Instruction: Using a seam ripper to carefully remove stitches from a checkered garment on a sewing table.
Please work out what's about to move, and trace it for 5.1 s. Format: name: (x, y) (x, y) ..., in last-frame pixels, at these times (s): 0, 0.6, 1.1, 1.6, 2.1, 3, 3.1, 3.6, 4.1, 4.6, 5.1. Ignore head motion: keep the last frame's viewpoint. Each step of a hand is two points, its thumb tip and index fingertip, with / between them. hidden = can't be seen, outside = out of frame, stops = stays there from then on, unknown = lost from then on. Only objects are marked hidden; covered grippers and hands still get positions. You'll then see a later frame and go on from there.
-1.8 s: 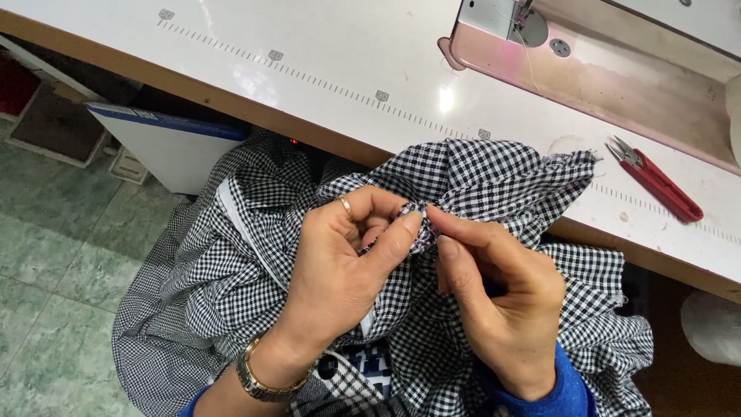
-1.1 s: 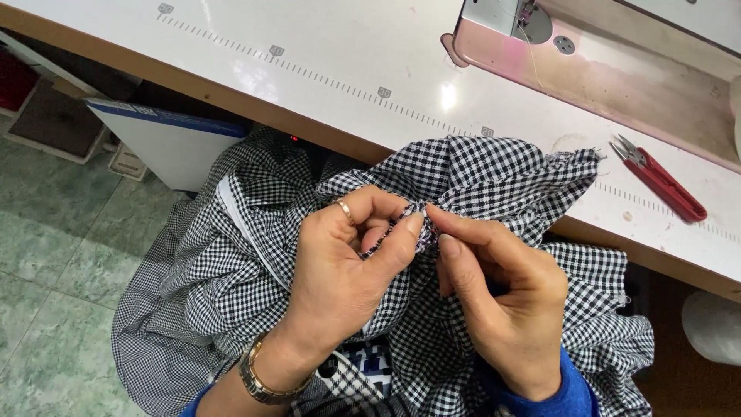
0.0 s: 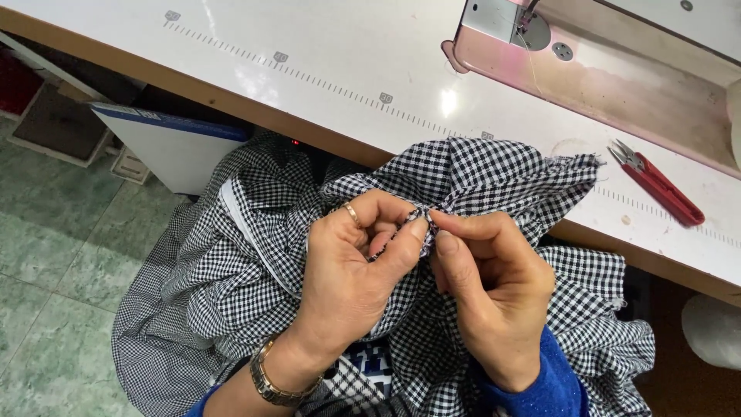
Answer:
blue-handled seam ripper: (472, 259) (496, 248) (482, 254) (488, 251) (480, 284) (481, 275) stops
left hand: (423, 224)/(420, 233) (414, 217)/(409, 228) (428, 229)/(420, 223) (438, 225)/(420, 221) (424, 221)/(420, 224) stops
right hand: (444, 237)/(435, 222) (466, 222)/(460, 204) (450, 235)/(453, 230) (454, 228)/(454, 228) (453, 258)/(434, 223) (453, 244)/(442, 208) (452, 244)/(441, 208) (451, 245)/(439, 210) stops

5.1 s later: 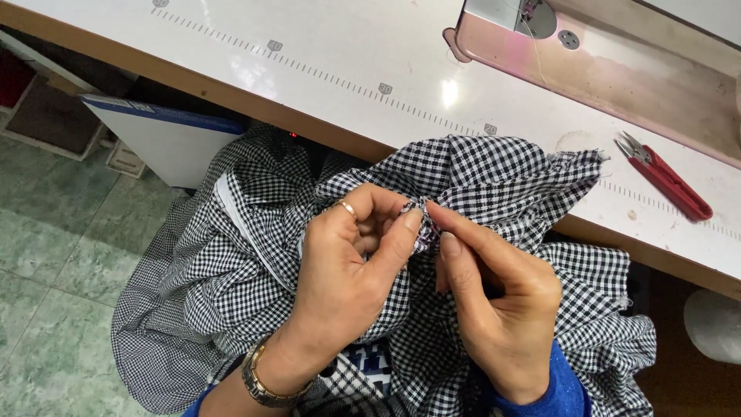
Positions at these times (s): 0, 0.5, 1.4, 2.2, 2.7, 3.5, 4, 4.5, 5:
black and white checkered garment: (399, 272) (399, 272) (401, 277) (410, 284) (406, 278) stops
blue-handled seam ripper: (476, 269) (476, 268) (476, 267) (489, 252) (486, 278) (484, 270) stops
left hand: (417, 216)/(417, 223) (417, 220)/(416, 227) (417, 225)/(423, 229) (429, 232)/(427, 229) (421, 224)/(422, 227) stops
right hand: (447, 238)/(431, 206) (446, 239)/(431, 210) (448, 240)/(438, 215) (453, 232)/(456, 230) (456, 249)/(439, 215) (449, 245)/(436, 208) (450, 245)/(435, 212) stops

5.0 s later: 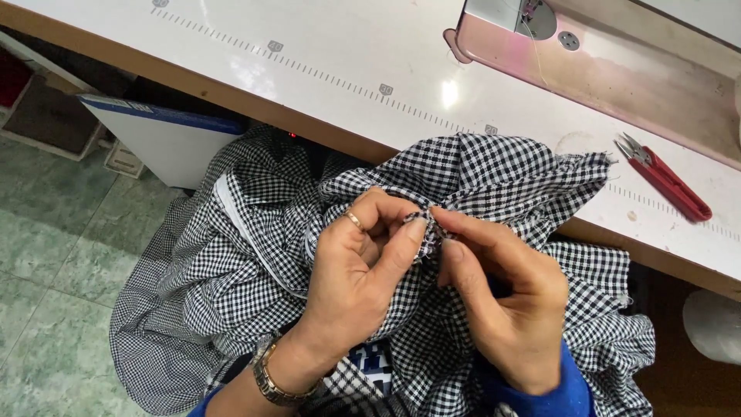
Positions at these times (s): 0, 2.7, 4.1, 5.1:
black and white checkered garment: (403, 276) (408, 300) (458, 325) (472, 321)
blue-handled seam ripper: (484, 269) (595, 330) (567, 251) (591, 338)
left hand: (419, 225)/(421, 227) (420, 257)/(418, 241) (514, 279)/(513, 277) (517, 277)/(515, 267)
right hand: (449, 244)/(438, 212) (534, 306)/(514, 320) (522, 235)/(516, 233) (550, 300)/(537, 250)

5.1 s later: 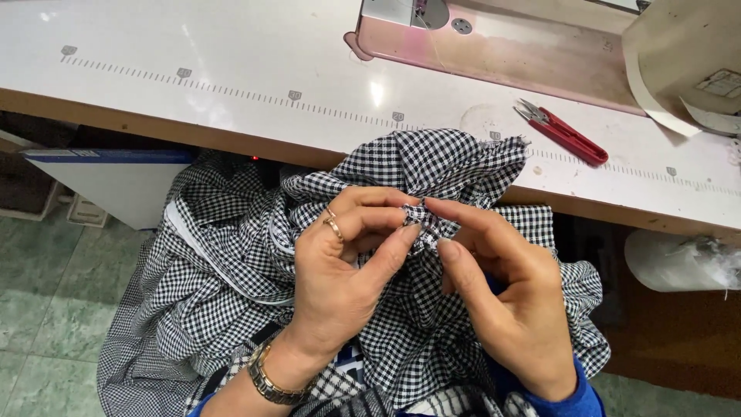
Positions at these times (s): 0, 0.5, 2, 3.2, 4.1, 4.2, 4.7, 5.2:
blue-handled seam ripper: (482, 271) (483, 265) (473, 281) stops

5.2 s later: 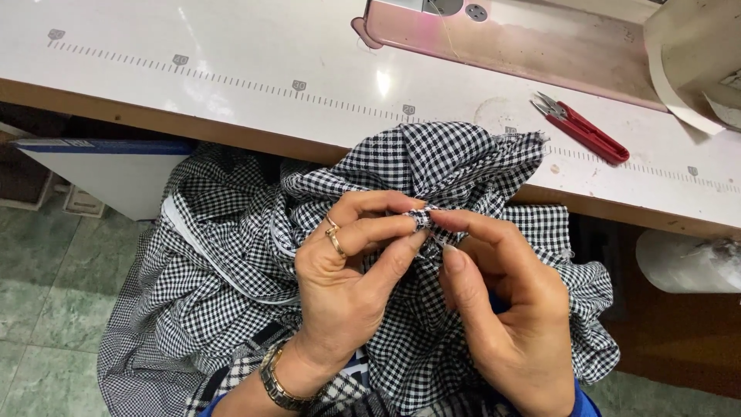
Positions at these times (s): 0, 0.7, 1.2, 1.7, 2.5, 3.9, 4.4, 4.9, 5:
blue-handled seam ripper: (486, 290) (484, 291) (483, 288) (475, 282) (481, 287) (483, 289) (469, 267) (493, 238) (495, 240)
left hand: (418, 235)/(418, 227) (420, 237)/(418, 227) (417, 235)/(414, 226) (419, 236)/(418, 226) (414, 236)/(416, 227) (415, 236)/(414, 228) (394, 230)/(414, 222) (409, 231)/(412, 203) (408, 233)/(425, 193)
right hand: (452, 255)/(437, 219) (451, 253)/(436, 219) (449, 250)/(434, 220) (444, 248)/(441, 221) (447, 251)/(433, 219) (447, 254)/(433, 223) (415, 255)/(438, 211) (455, 218)/(452, 214) (459, 220)/(453, 211)

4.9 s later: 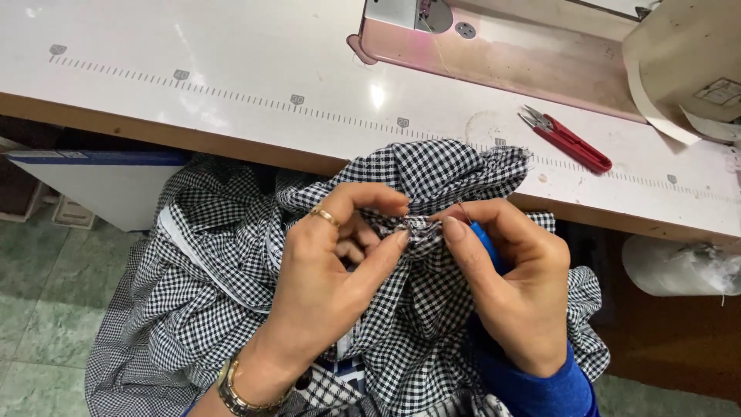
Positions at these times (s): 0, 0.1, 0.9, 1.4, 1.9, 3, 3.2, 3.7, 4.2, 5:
blue-handled seam ripper: (483, 241) (485, 243) (473, 251) (469, 300) (468, 290) (468, 289) (468, 287) (468, 277) (470, 289) (469, 289)
left hand: (404, 236)/(407, 209) (403, 237)/(419, 200) (416, 213)/(398, 229) (407, 215)/(393, 230) (397, 214)/(403, 232) (399, 215)/(396, 242) stops
right hand: (447, 223)/(444, 220) (451, 225)/(445, 217) (432, 241)/(441, 243) (444, 270)/(419, 244) (434, 257)/(420, 230) (429, 257)/(422, 233) (430, 256)/(421, 233) (442, 244)/(425, 231) (433, 257)/(424, 234) (432, 258)/(421, 233)

